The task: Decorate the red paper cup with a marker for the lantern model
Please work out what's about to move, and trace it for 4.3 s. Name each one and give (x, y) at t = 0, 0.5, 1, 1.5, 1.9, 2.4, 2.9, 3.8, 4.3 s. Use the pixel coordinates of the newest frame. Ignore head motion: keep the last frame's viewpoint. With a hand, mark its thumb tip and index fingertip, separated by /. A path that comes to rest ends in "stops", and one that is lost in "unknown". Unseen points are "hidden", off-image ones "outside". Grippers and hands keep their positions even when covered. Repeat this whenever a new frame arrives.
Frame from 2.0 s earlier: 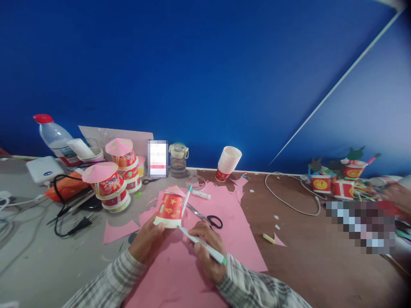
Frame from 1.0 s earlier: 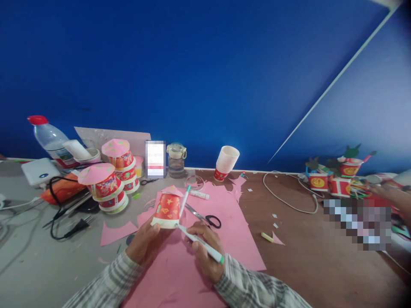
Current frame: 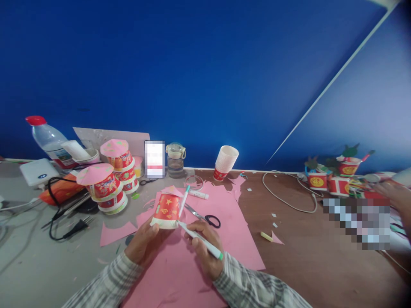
white marker with green end: (202, 240) (204, 240) (199, 252) (198, 252) (199, 252) (199, 250) (201, 245) stops
left hand: (157, 225)/(169, 210) (157, 224)/(167, 209) (158, 224)/(166, 208) (163, 227)/(169, 210) (164, 229)/(170, 210) stops
right hand: (194, 237)/(188, 230) (197, 237)/(189, 231) (192, 252)/(185, 239) (189, 251)/(184, 240) (190, 250)/(183, 243) (190, 249)/(183, 241) (194, 243)/(186, 237) (195, 240)/(186, 238) (198, 239)/(187, 238)

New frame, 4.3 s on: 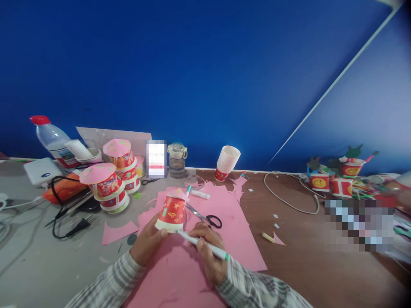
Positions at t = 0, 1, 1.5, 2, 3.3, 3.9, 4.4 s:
red paper cup lantern with pink roof: (172, 210) (172, 211) (180, 219) (182, 215) (173, 212) stops
white marker with green end: (205, 246) (214, 228) (204, 223) (207, 220) (201, 251) (204, 248) (205, 246)
left hand: (167, 230)/(173, 211) (163, 229)/(173, 210) (168, 235)/(176, 215) (171, 240)/(175, 211) (164, 226)/(171, 213) stops
right hand: (199, 239)/(189, 238) (213, 226)/(203, 211) (192, 224)/(197, 207) (190, 222)/(200, 204) (199, 249)/(181, 244) (202, 248)/(185, 241) (205, 246)/(187, 240)

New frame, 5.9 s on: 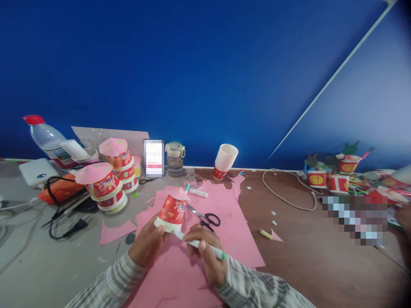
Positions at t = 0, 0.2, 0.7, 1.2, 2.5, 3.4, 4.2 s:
red paper cup lantern with pink roof: (171, 211) (170, 211) (171, 210) (171, 210) (171, 210) (180, 216) (170, 207)
white marker with green end: (202, 245) (203, 242) (202, 243) (202, 242) (206, 238) (204, 220) (204, 244)
right hand: (204, 242)/(184, 241) (206, 239)/(187, 237) (205, 238)/(186, 238) (205, 237)/(187, 237) (210, 234)/(192, 231) (191, 222)/(199, 203) (209, 250)/(189, 234)

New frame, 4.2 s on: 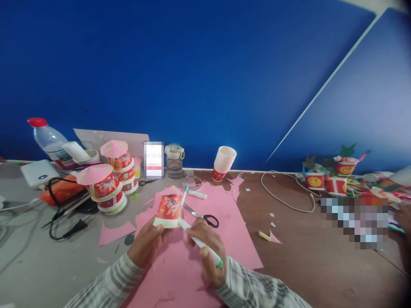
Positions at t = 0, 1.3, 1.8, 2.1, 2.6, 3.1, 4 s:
right hand: (206, 250)/(187, 234) (192, 249)/(183, 236) (194, 244)/(186, 232) (196, 244)/(186, 232) (194, 244)/(186, 231) stops

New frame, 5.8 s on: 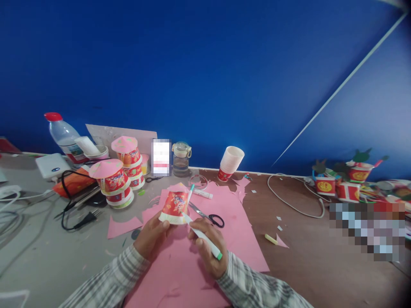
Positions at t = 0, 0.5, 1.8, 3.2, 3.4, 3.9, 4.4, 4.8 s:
right hand: (197, 239)/(190, 226) (198, 242)/(189, 229) (197, 243)/(189, 231) (197, 244)/(188, 235) (198, 244)/(188, 236) (195, 242)/(186, 233) (198, 241)/(188, 235) (201, 237)/(191, 232)

